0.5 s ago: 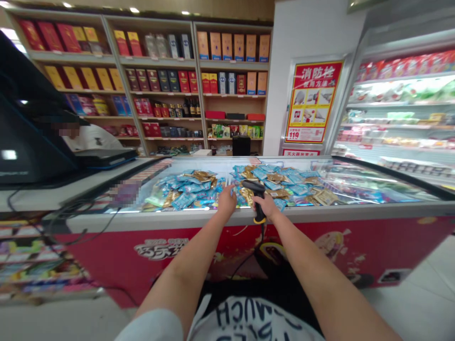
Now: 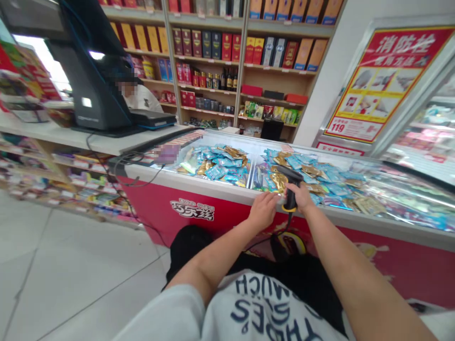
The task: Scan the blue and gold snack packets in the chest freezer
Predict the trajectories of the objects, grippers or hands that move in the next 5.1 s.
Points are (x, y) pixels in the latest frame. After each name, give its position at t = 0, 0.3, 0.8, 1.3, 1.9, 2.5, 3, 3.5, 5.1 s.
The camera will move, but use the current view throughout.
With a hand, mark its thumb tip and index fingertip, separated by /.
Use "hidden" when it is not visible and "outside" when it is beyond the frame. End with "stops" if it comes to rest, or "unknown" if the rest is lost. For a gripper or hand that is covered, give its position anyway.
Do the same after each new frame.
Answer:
gold snack packet: (278, 180) (278, 180) (278, 177) (260, 164) (259, 164) (259, 163) (244, 157) (231, 150) (231, 150)
left hand: (274, 206)/(282, 197) (279, 188)/(274, 179) (279, 184)/(269, 171) (258, 167)/(256, 163) stops

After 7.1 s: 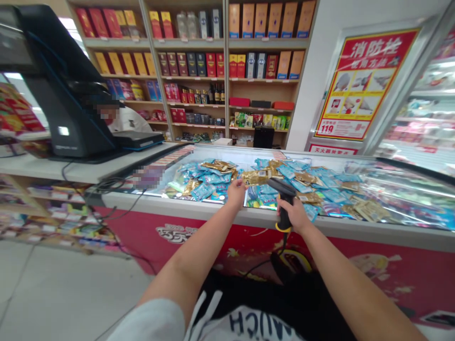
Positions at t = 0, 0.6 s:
gold snack packet: (255, 177) (212, 162)
left hand: (245, 183)/(245, 181) (210, 168)/(204, 166)

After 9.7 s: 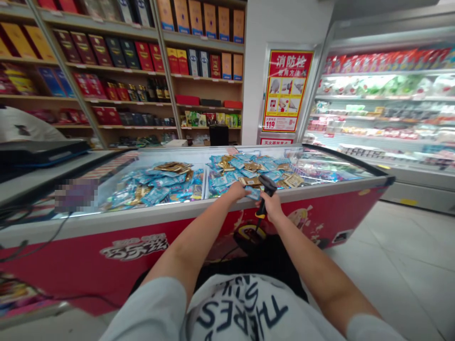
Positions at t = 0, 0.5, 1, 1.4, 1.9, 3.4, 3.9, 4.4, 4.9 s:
black and yellow barcode scanner: (267, 191) (235, 186) (231, 190) (230, 191) (230, 191) (243, 185) stops
blue snack packet: (250, 191) (212, 182) (204, 178) (205, 178) (205, 178) hidden hidden hidden hidden
left hand: (250, 195)/(247, 192) (207, 183)/(204, 181) (202, 182)/(199, 180) stops
right hand: (259, 192)/(261, 193) (230, 188)/(231, 192) (228, 195)/(229, 199) (228, 197)/(229, 201) (228, 197)/(229, 201) (240, 189)/(240, 193) (239, 189)/(240, 194) stops

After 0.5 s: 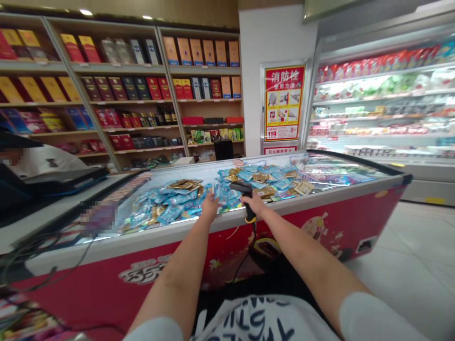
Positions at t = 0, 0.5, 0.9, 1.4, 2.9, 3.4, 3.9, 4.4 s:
right hand: (241, 199)/(243, 203) (240, 207)/(242, 211) (240, 208)/(242, 212) (240, 209)/(242, 212) (251, 199)/(252, 203) (250, 200)/(251, 204) stops

